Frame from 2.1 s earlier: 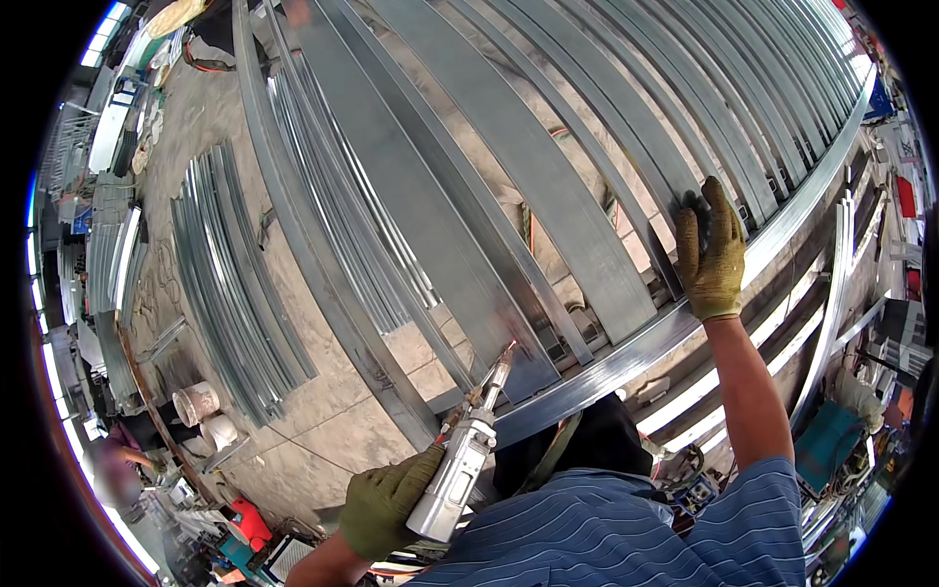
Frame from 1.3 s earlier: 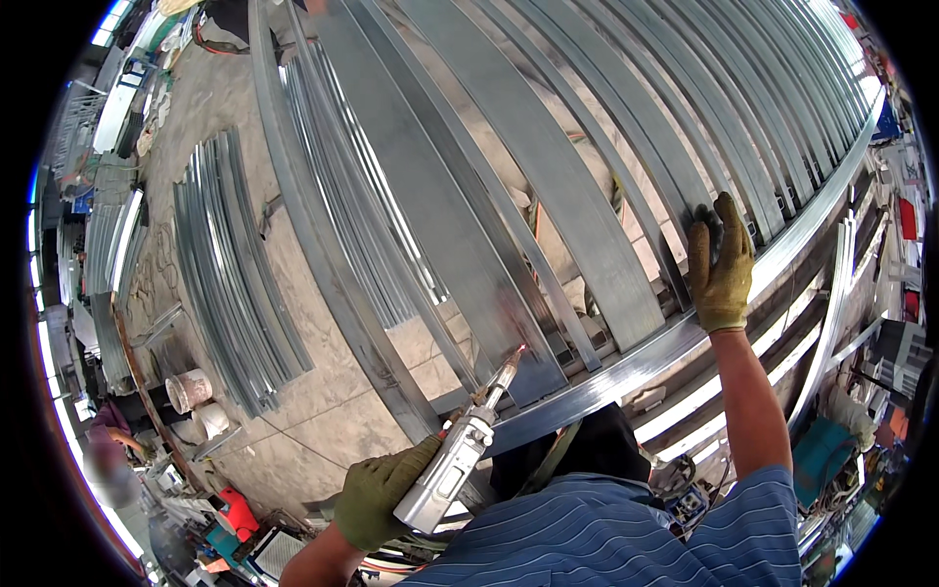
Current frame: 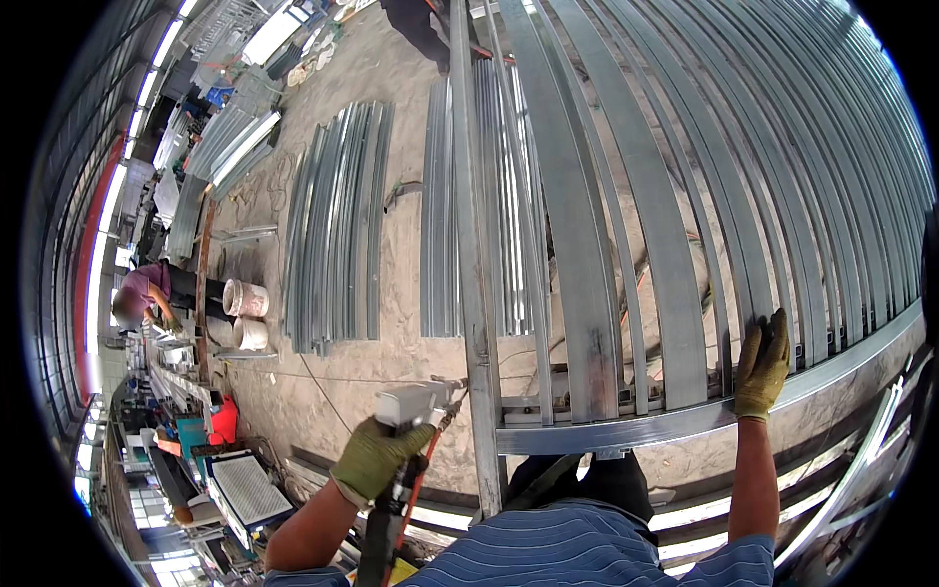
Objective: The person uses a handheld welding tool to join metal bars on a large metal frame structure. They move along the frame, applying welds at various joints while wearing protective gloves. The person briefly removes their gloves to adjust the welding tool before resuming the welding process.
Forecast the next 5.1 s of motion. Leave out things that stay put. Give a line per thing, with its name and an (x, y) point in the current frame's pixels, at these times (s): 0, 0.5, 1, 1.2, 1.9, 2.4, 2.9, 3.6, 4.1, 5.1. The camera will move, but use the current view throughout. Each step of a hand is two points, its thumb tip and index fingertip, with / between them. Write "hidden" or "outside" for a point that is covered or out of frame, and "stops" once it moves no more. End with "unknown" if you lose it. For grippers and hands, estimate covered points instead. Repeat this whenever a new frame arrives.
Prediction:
silver handheld laser welding gun: (415, 402) (403, 421) (534, 446) (534, 445) (437, 433) (420, 416) (490, 433) (534, 444) (509, 411) (386, 406)
left hand: (429, 433)/(426, 425) (413, 468)/(406, 431) (531, 493)/(518, 430) (532, 489)/(529, 422) (434, 474)/(435, 443) (419, 446)/(423, 431) (493, 480)/(487, 429) (526, 485)/(526, 418) (492, 454)/(501, 431) (404, 438)/(394, 421)

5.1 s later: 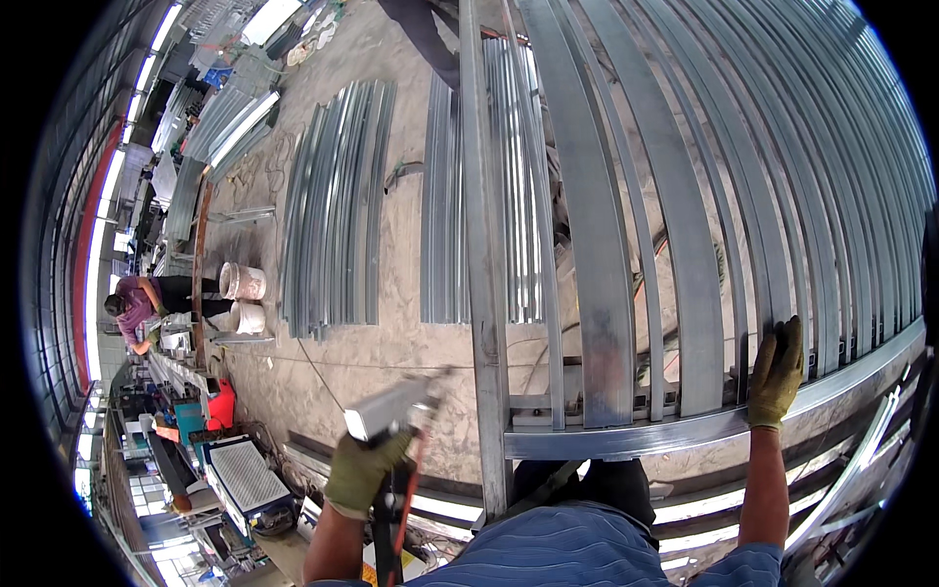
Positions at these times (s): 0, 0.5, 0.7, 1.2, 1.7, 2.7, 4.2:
silver handheld laser welding gun: (389, 406) (384, 431) (514, 467) (548, 451) (548, 449) (554, 418) (557, 480)
left hand: (408, 442)/(397, 422) (401, 475)/(397, 445) (510, 517)/(503, 445) (545, 497)/(539, 423) (546, 493)/(544, 422) (555, 468)/(541, 406) (519, 530)/(551, 485)
right hand: (774, 339)/(795, 317) (773, 340)/(794, 320) (773, 341)/(793, 321) (773, 342)/(795, 321) (772, 344)/(794, 322) (767, 339)/(792, 320) (402, 550)/(394, 515)

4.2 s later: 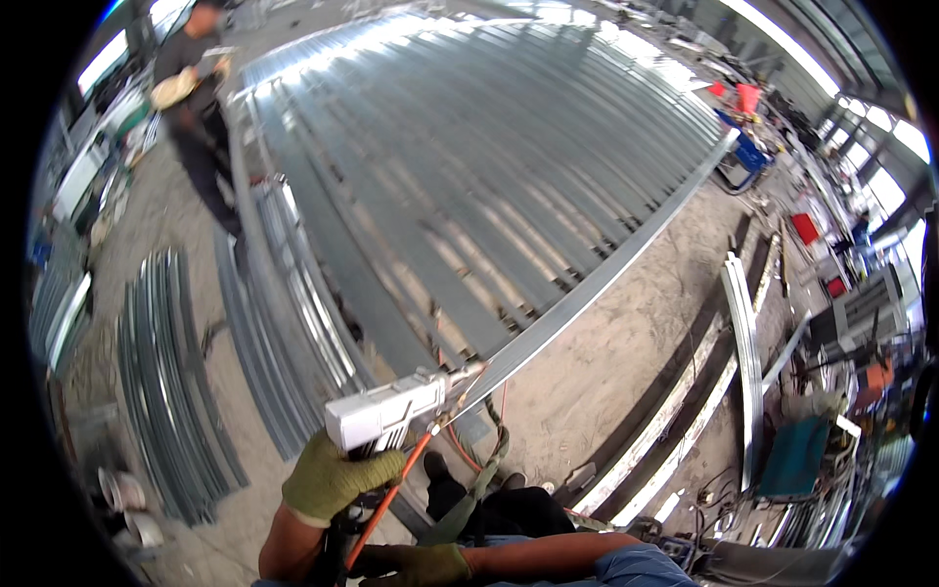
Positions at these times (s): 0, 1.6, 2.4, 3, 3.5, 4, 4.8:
silver handheld laser welding gun: (393, 406) (669, 74) (689, 24) (625, 51) (606, 101) (608, 115) (618, 128)
left hand: (400, 464)/(397, 419) (688, 102)/(661, 83) (700, 46)/(679, 38) (641, 65)/(622, 60) (624, 111)/(604, 111) (624, 122)/(608, 127) (632, 136)/(618, 136)
right hand: outside/(336, 570) (777, 188)/(778, 177) (627, 158)/(621, 143) (634, 154)/(627, 144) stops

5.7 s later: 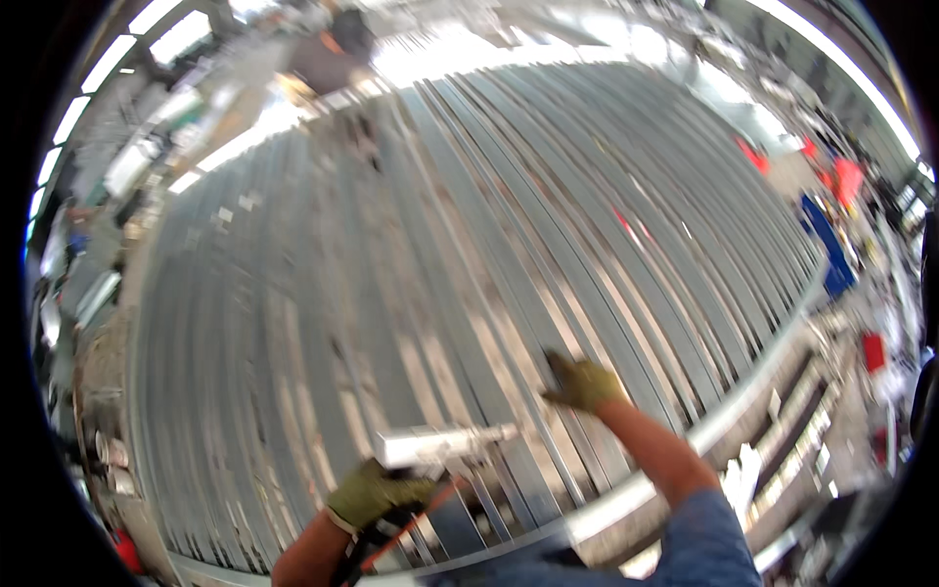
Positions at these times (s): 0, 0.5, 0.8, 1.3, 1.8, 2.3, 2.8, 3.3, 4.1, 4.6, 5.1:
silver handheld laser welding gun: (433, 445) (500, 481) (478, 485) (403, 501) (369, 501) (423, 512) (482, 519) (495, 518) (500, 519) (501, 522) (494, 518)
left hand: (431, 486)/(426, 455) (504, 513)/(497, 486) (489, 523)/(481, 494) (409, 534)/(408, 509) (372, 532)/(375, 512) (422, 547)/(425, 518) (472, 548)/(482, 518) (487, 546)/(495, 512) (491, 545)/(498, 517) (491, 548)/(500, 517) (487, 544)/(490, 525)
right hand: (541, 394)/(548, 347) (543, 399)/(549, 342) (546, 410)/(554, 351) (479, 402)/(495, 358) (472, 410)/(494, 359) (460, 411)/(479, 354) (461, 411)/(476, 358) unknown

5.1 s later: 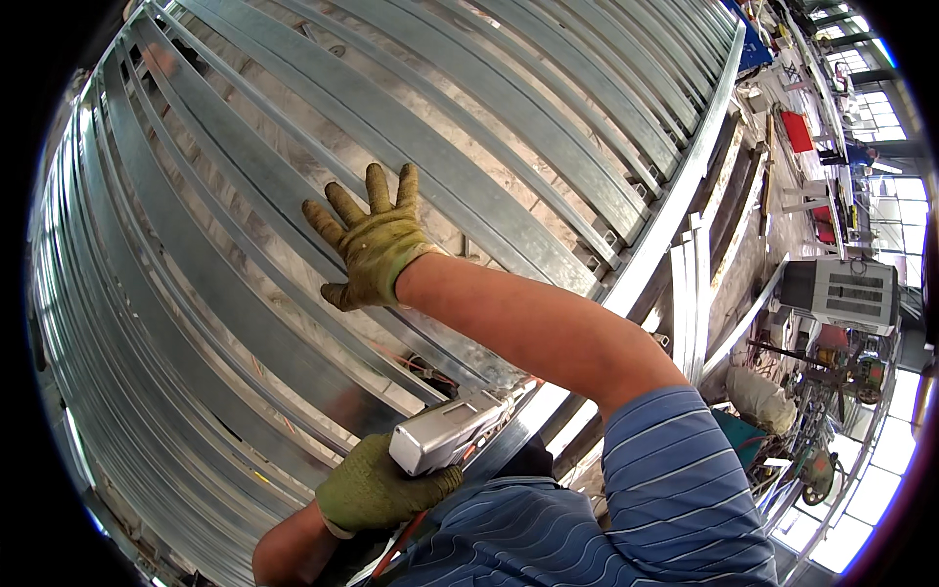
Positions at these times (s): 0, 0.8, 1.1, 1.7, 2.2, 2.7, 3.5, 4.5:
silver handheld laser welding gun: (450, 429) (462, 440) (467, 446) (496, 469) (512, 482) (515, 486) (460, 487) (470, 495)
left hand: (461, 478)/(452, 435) (470, 486)/(458, 423) (471, 493)/(459, 423) (477, 525)/(479, 432) (483, 541)/(488, 454) (494, 541)/(495, 458) (443, 542)/(434, 463) (458, 553)/(439, 467)

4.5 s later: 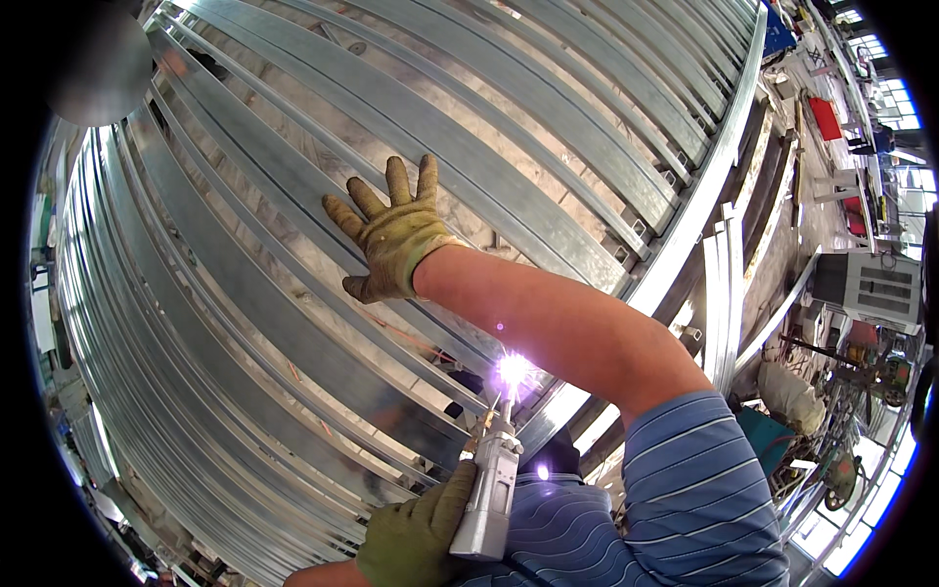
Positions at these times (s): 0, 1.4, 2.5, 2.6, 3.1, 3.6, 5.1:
silver handheld laser welding gun: (489, 492) (477, 489) (452, 425) (457, 424) (465, 422) (465, 422) (475, 434)
left hand: (473, 550)/(458, 463) (467, 554)/(445, 468) (466, 477)/(457, 417) (468, 475)/(460, 417) (474, 471)/(471, 426) (475, 473)/(471, 426) (484, 480)/(475, 418)

